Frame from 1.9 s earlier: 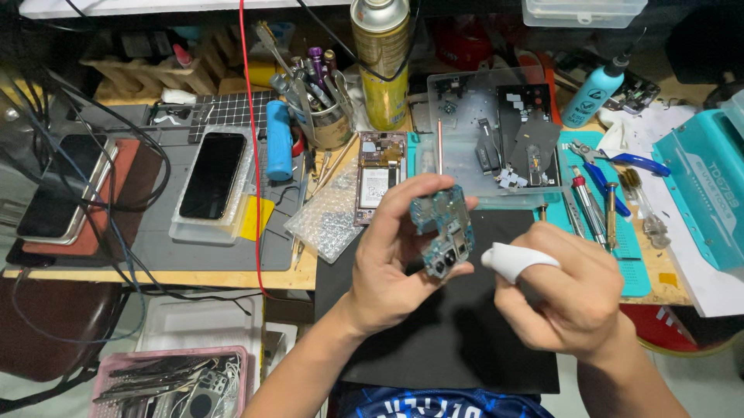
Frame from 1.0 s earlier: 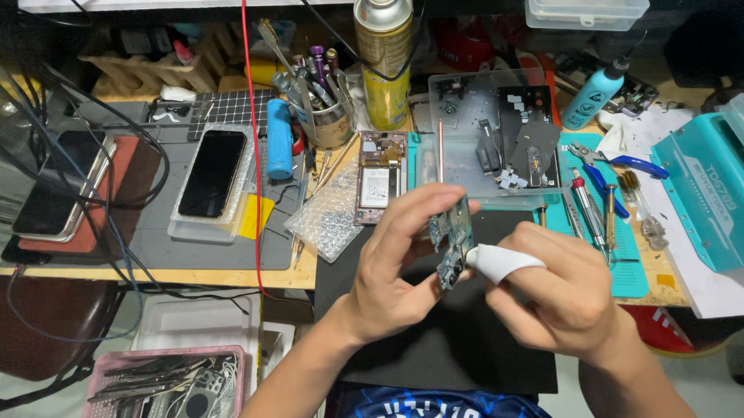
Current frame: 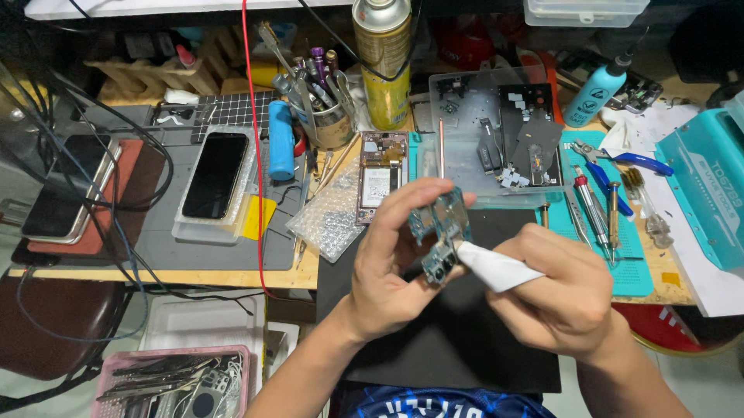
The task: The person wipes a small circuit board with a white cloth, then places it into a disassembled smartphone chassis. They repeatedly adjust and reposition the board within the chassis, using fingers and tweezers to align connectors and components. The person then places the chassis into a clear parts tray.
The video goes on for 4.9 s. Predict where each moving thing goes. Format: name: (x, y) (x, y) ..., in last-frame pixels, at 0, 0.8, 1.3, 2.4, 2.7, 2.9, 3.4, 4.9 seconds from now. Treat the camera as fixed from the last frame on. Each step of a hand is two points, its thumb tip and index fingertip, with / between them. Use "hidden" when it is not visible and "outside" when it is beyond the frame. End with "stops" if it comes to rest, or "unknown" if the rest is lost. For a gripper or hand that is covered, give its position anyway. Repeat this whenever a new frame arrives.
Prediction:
small blue circuit board: (442, 232) (499, 204) (558, 191) (464, 208) (456, 215) (493, 193) (498, 192) (551, 184)
white cloth: (495, 267) (680, 211) (650, 243) (610, 233) (598, 229) stops
open bronze smartphone chassis: (382, 176) (382, 176) (382, 176) (382, 176) (382, 176) (382, 176) (391, 167) (428, 189)
left hand: (468, 278)/(437, 201) (511, 252)/(504, 157) (572, 235)/(564, 169) (472, 250)/(447, 159) (453, 261)/(427, 163) (393, 195)/(364, 133) (411, 178)/(348, 102) (397, 168)/(416, 155)
right hand: (490, 283)/(481, 253) (654, 226)/(641, 214) (625, 238)/(649, 229) (483, 250)/(494, 165) (478, 251)/(490, 163) (505, 234)/(522, 152) (508, 238)/(540, 153) (557, 233)/(540, 175)

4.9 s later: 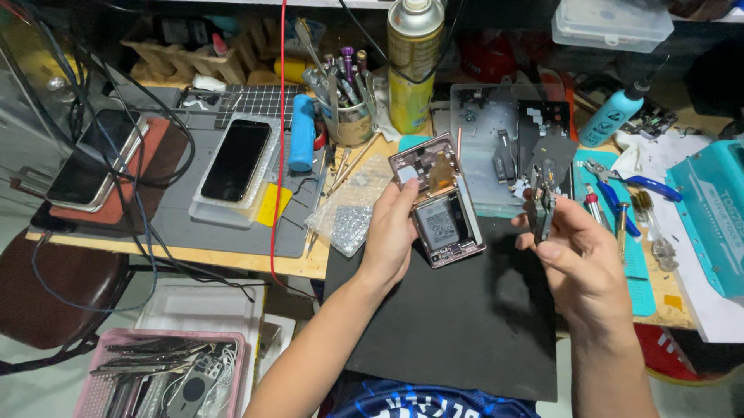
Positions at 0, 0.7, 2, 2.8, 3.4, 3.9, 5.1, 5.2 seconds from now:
small blue circuit board: (543, 206) (527, 214) (464, 210) (457, 194) (465, 189) (466, 185) (473, 178) (472, 179)
open bronze smartphone chassis: (437, 201) (462, 207) (462, 213) (460, 213) (464, 213) (466, 214) stops
left hand: (411, 181)/(429, 170) (480, 220)/(461, 190) (452, 177)/(457, 154) (429, 179)/(448, 150) (437, 181)/(454, 149) (444, 196)/(453, 140) (458, 190)/(464, 142) (456, 185)/(465, 144)
right hand: (544, 248)/(534, 197) (518, 250)/(529, 196) (453, 255)/(475, 207) (442, 228)/(491, 206) (447, 224)/(491, 209) (454, 219)/(495, 204) (465, 209)/(495, 201) (464, 212)/(497, 201)

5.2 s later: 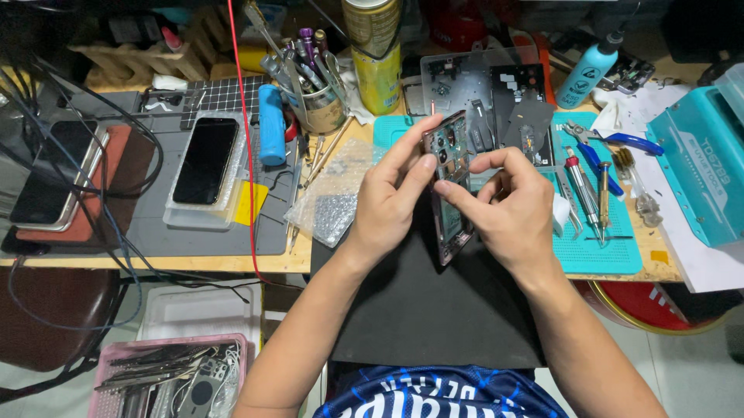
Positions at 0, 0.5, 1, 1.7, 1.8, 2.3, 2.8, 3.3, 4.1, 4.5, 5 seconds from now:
small blue circuit board: (449, 153) (450, 155) (453, 141) (452, 143) (452, 143) (421, 147) (425, 151) (429, 152) (427, 158) (424, 161) (421, 144)
open bronze smartphone chassis: (450, 189) (449, 190) (454, 184) (452, 184) (451, 184) (428, 188) (431, 188) (432, 190) (438, 199) (438, 202) (434, 185)
left hand: (431, 161)/(437, 117) (430, 164)/(434, 119) (444, 180)/(437, 102) (440, 194)/(431, 106) (434, 193)/(427, 109) (401, 179)/(393, 118) (427, 180)/(415, 131) (438, 185)/(407, 120) (438, 190)/(412, 119) (437, 190)/(409, 124) (432, 181)/(431, 154)
right hand: (444, 187)/(475, 173) (441, 189)/(478, 165) (456, 170)/(477, 147) (441, 176)/(484, 148) (439, 176)/(484, 149) (474, 164)/(478, 152) (460, 194)/(454, 179) (463, 197)/(459, 179) (466, 203)/(461, 183) (466, 204)/(460, 181) (463, 176)/(463, 144)

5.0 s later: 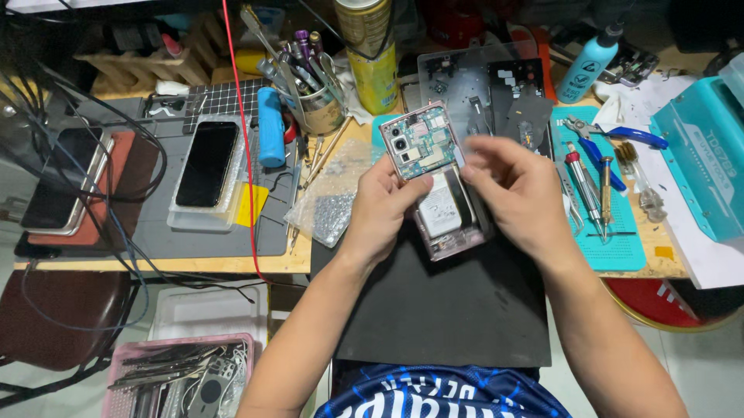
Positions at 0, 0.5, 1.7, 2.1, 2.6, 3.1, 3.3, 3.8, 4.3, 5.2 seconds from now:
small blue circuit board: (420, 143) (419, 139) (437, 156) (439, 157) (441, 160) (453, 151) (458, 150) (461, 151) (466, 156) (458, 167)
open bronze smartphone chassis: (434, 183) (432, 175) (438, 203) (438, 202) (440, 203) (450, 191) (453, 190) (456, 193) (457, 195) (448, 198)
left hand: (431, 179)/(430, 152) (431, 172)/(419, 145) (439, 182)/(435, 144) (439, 183)/(433, 141) (440, 187)/(430, 142) (440, 200)/(434, 153) (443, 200)/(433, 152) (446, 200)/(437, 153) (443, 205)/(437, 157) (435, 198)/(433, 161)
right hand: (462, 174)/(462, 142) (451, 187)/(457, 143) (465, 179)/(462, 175) (462, 181)/(466, 177) (462, 185)/(464, 180) (478, 181)/(470, 163) (462, 183)/(458, 158) (459, 186)/(457, 161) (467, 186)/(474, 139) (456, 162)/(451, 138)

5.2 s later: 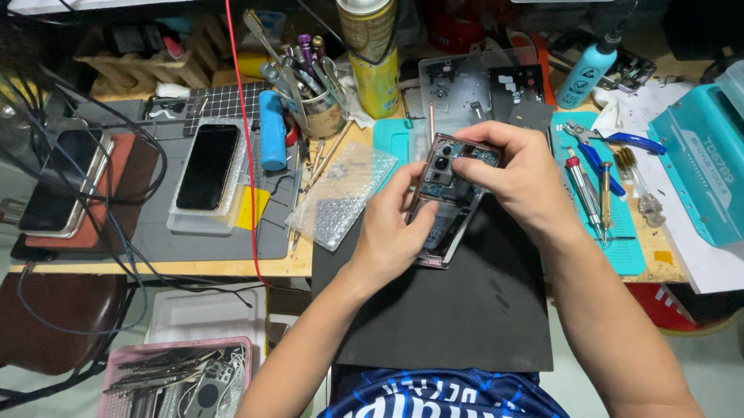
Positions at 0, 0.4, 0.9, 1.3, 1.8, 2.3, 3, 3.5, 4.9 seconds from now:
small blue circuit board: (458, 171) (463, 174) (462, 177) (463, 177) (460, 175) (460, 177) (444, 178) (448, 202) (450, 204)
open bronze smartphone chassis: (449, 202) (446, 206) (445, 208) (446, 208) (444, 208) (444, 209) (435, 209) (440, 223) (443, 234)
left hand: (435, 202)/(433, 165) (430, 164)/(434, 154) (432, 168)/(432, 159) (427, 170)/(429, 160) (425, 191)/(430, 162) (425, 192)/(430, 166) (425, 195)/(419, 169) (431, 216)/(421, 192) (433, 217)/(426, 200)
right hand: (456, 166)/(452, 142) (453, 168)/(453, 151) (454, 172)/(454, 157) (453, 177)/(454, 156) (450, 196)/(457, 151) (449, 197)/(457, 153) (457, 201)/(457, 148) (466, 214)/(462, 188) (465, 214)/(462, 191)

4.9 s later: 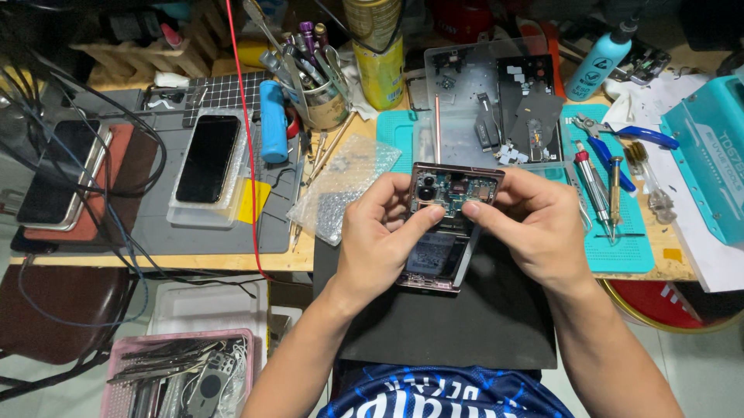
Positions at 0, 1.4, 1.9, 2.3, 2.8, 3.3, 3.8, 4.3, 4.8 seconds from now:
small blue circuit board: (455, 199) (455, 159) (449, 154) (460, 163) (458, 162) (452, 162) (456, 165) (457, 165) (455, 181)
open bronze smartphone chassis: (446, 229) (450, 199) (447, 196) (455, 201) (453, 201) (444, 202) (446, 204) (446, 203) (444, 219)
left hand: (437, 211)/(429, 194) (452, 218)/(443, 170) (451, 212)/(440, 172) (462, 225)/(440, 181) (462, 227)/(441, 182) (450, 227)/(440, 174) (451, 228)/(436, 174) (456, 226)/(441, 168) (456, 229)/(440, 179)
right hand: (470, 208)/(467, 185) (490, 192)/(475, 176) (472, 195)/(469, 166) (468, 190)/(467, 169) (468, 189)/(464, 165) (472, 199)/(488, 125) (480, 201)/(489, 132) (474, 205)/(482, 137) (467, 227)/(475, 155)

